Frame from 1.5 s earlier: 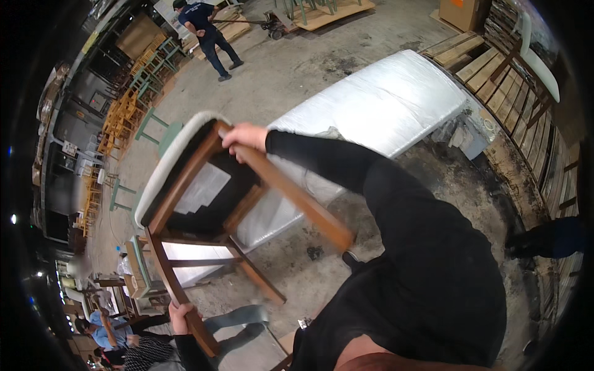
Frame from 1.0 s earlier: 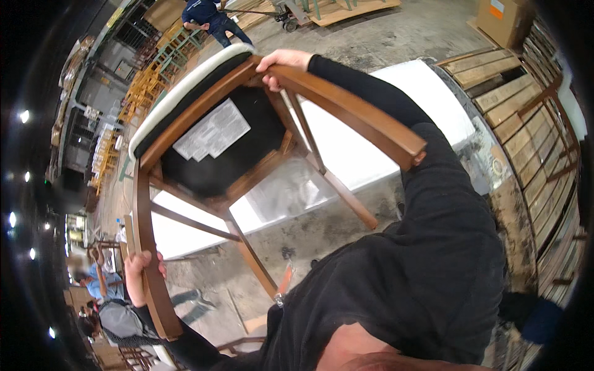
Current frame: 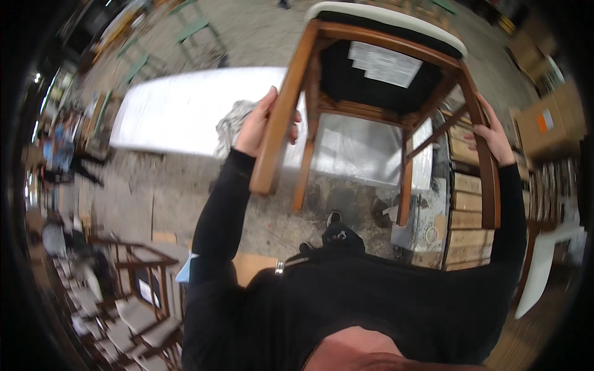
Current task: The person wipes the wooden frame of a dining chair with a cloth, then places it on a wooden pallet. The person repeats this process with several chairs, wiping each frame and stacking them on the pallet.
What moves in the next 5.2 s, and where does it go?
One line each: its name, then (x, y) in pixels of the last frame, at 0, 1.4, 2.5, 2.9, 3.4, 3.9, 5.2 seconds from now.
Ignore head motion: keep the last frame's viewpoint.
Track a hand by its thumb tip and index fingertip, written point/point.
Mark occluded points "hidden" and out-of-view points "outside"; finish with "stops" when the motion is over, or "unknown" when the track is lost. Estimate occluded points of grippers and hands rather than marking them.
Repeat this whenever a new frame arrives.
wooden dining chair with white cushion: (373, 95) (373, 84) (415, 76) (403, 66) (410, 63) (406, 63) (379, 53)
light gray wiping cloth: (234, 125) (267, 76) (361, 26) (406, 49) (321, 33) (296, 46) (324, 97)
left hand: (277, 104)/(289, 113) (224, 157)/(210, 103) (297, 137)/(296, 96) (294, 131)/(299, 98) (288, 121)/(300, 91) (291, 116)/(291, 86) (304, 143)/(329, 131)
right hand: (477, 130)/(477, 95) (281, 76)/(289, 69) (350, 37)/(351, 23) (417, 54)/(423, 45) (346, 38)/(341, 27) (301, 60)/(315, 45) (325, 86)/(334, 77)

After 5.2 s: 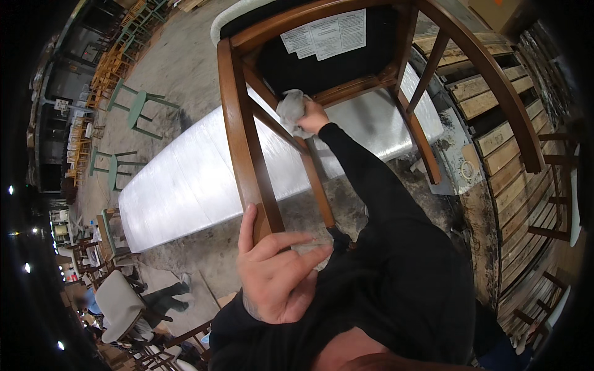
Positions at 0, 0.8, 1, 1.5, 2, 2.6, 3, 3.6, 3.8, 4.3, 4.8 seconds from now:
wooden dining chair with white cushion: (329, 72) (349, 83) (351, 85) (367, 73) (391, 46) (370, 37) (366, 36) (370, 30) (372, 31) (376, 32) (383, 34)
light gray wiping cloth: (293, 111) (316, 207) (314, 202) (370, 207) (407, 137) (421, 55) (417, 76) (401, 89) (392, 20) (393, 24) (400, 23)
left hand: (304, 273)/(325, 246) (310, 250)/(327, 240) (311, 248)/(325, 238) (316, 243)/(325, 239) (311, 235)/(310, 235) (305, 241)/(310, 249) (300, 243)/(303, 253) (311, 230)/(314, 241) (310, 229)/(313, 241) (310, 229)/(314, 241) (315, 232)/(315, 237)
right hand: (286, 115)/(289, 97) (322, 226)/(320, 218) (318, 204)/(316, 194) (379, 203)/(384, 193) (414, 147)/(421, 135) (416, 61)/(420, 53) (414, 73)/(425, 64) (392, 89)/(400, 77) (378, 25)/(391, 17) (381, 26)/(392, 22) (399, 13)/(403, 11)

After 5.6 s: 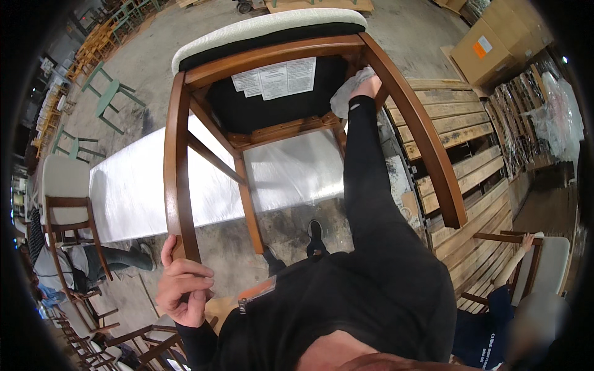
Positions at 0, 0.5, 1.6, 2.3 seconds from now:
light gray wiping cloth: (351, 90) (357, 73) (301, 130) (216, 123)
left hand: (205, 283)/(209, 284) (201, 280)/(206, 284) (200, 276)/(170, 225) (199, 269)/(174, 220)
right hand: (377, 66)/(370, 62) (370, 59)/(370, 64) (293, 141)/(293, 132) (210, 137)/(224, 113)

